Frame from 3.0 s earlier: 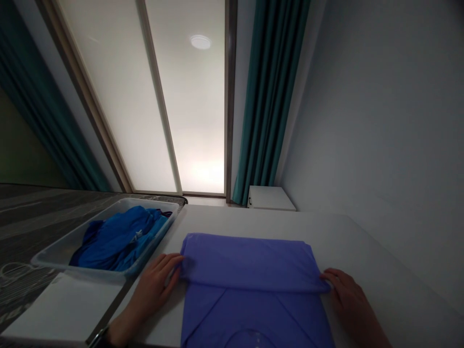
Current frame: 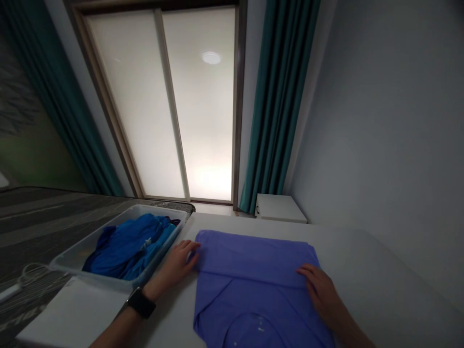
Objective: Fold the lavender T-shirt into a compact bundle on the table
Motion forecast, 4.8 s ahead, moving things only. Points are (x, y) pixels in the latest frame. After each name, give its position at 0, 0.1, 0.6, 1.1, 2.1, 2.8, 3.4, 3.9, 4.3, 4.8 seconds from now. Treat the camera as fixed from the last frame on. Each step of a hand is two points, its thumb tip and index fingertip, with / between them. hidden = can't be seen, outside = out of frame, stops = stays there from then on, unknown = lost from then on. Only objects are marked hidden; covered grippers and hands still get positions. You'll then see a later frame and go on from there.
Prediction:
lavender T-shirt: (258, 285) (258, 285) (258, 285) (256, 283) (257, 280) (258, 278) (258, 275) (258, 267) stops
left hand: (198, 254)/(202, 248) (193, 256)/(194, 245) (198, 248)/(195, 237) (204, 228)/(202, 233) (205, 227)/(201, 231) (198, 227)/(200, 226) (200, 233)/(204, 230) (199, 232)/(203, 231) stops
right hand: (305, 278)/(295, 271) (317, 275)/(309, 269) (321, 271)/(322, 265) (308, 244)/(311, 250) (307, 243)/(308, 248) (306, 244)/(309, 249) (240, 248)/(234, 240) (202, 243)/(201, 234) stops

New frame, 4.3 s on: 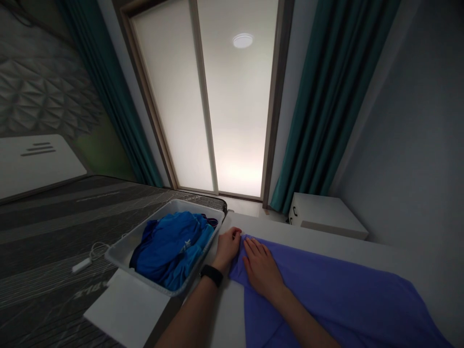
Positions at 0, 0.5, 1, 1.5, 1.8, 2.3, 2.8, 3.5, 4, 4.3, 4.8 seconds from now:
lavender T-shirt: (323, 299) (325, 299) (325, 302) (329, 305) (329, 304) (330, 306) (329, 304) (329, 306) (330, 306) (330, 308) (333, 318)
left hand: (238, 234)/(243, 234) (241, 233)/(242, 236) (237, 232)/(239, 233) (234, 254)/(235, 261) (233, 269)/(233, 274) (229, 269)/(229, 277) (237, 273)/(233, 274) (235, 269)/(234, 272) (233, 277)/(232, 277) (231, 273)/(230, 278) (267, 267)/(262, 245)
right hand: (245, 257)/(244, 242) (248, 256)/(245, 243) (248, 258)/(247, 242) (242, 268)/(247, 243) (243, 266)/(245, 245) (243, 266)/(246, 244) (243, 263)/(243, 245) (245, 261)/(243, 246) (241, 267)/(244, 246) (251, 257)/(250, 240) (269, 250)/(271, 236)

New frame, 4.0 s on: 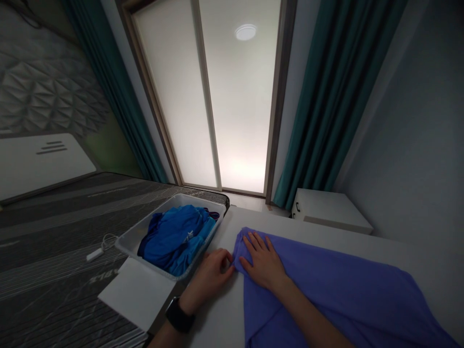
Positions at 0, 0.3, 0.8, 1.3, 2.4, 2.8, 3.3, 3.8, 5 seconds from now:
lavender T-shirt: (324, 292) (325, 293) (326, 302) (326, 302) (326, 302) (326, 302) (326, 302) (326, 302) (324, 281)
left hand: (233, 265)/(232, 265) (231, 262)/(230, 266) (265, 257)/(261, 236) (242, 241)/(237, 225) (258, 253)/(253, 233) (273, 256)/(268, 234) (313, 267)/(306, 246) (324, 274)/(319, 250) (397, 297)/(392, 274)
right hand: (241, 256)/(244, 237) (250, 247)/(250, 231) (269, 242)/(271, 229) (268, 241)/(271, 228) (328, 272)/(329, 253) (349, 278)/(353, 259) (349, 278)/(353, 259) (353, 278)/(353, 260) (396, 263)/(395, 272)

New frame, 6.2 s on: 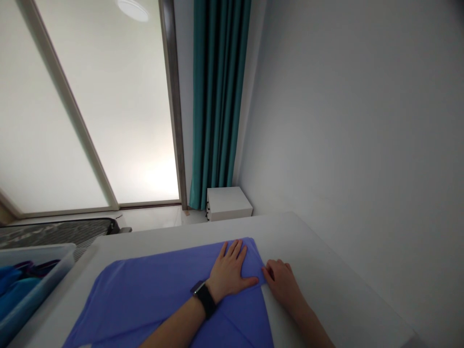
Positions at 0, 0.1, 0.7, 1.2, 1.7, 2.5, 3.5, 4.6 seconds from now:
lavender T-shirt: (180, 301) (180, 300) (180, 311) (180, 311) (180, 311) (180, 311) (180, 311) (190, 315)
right hand: (264, 267)/(266, 277) (265, 268)/(267, 277) (269, 261)/(265, 250) (239, 255)/(238, 240) (239, 256)/(242, 240) (242, 257)/(244, 241) (232, 271)/(232, 251) (245, 246)/(242, 243)

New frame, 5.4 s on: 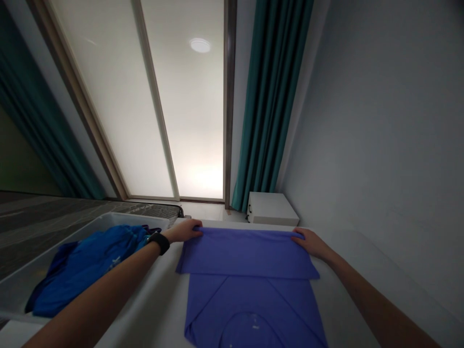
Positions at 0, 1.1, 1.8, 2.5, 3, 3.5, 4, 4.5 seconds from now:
lavender T-shirt: (250, 281) (254, 311) (248, 272) (250, 290) (246, 313) (247, 315) (246, 314) (248, 311)
left hand: (201, 233)/(199, 233) (175, 272)/(176, 272) (202, 223)/(201, 224) (176, 266)/(177, 264) (159, 339)/(168, 337) outside/(169, 342) (200, 282)/(208, 266) (199, 275)/(202, 270)
right hand: (291, 237)/(292, 239) (331, 295)/(330, 294) (292, 231)/(291, 232) (325, 284)/(322, 280) outside outside (303, 294)/(291, 284) (292, 282)/(286, 276)

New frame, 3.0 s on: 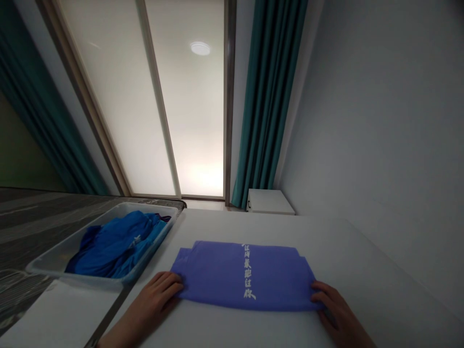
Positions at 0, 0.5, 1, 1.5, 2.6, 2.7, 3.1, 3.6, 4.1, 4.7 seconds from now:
lavender T-shirt: (246, 276) (246, 277) (246, 277) (247, 278) (249, 225) (249, 241) (249, 272) stops
left hand: (177, 293)/(184, 292) (179, 300)/(186, 294) (207, 254)/(213, 243) (206, 251)/(208, 248) (207, 222)/(210, 221) (204, 239)/(207, 237) (190, 291)/(199, 287) (201, 256)/(207, 251) (198, 239)/(201, 237) (202, 240)/(203, 238)
right hand: (321, 309)/(313, 303) (327, 315)/(313, 304) (292, 263)/(283, 257) (284, 256)/(279, 253) (291, 227)/(287, 227) (298, 247)/(290, 244) (314, 308)/(299, 296) (296, 270)/(289, 265) (285, 262)/(282, 255) (286, 262)/(283, 256)

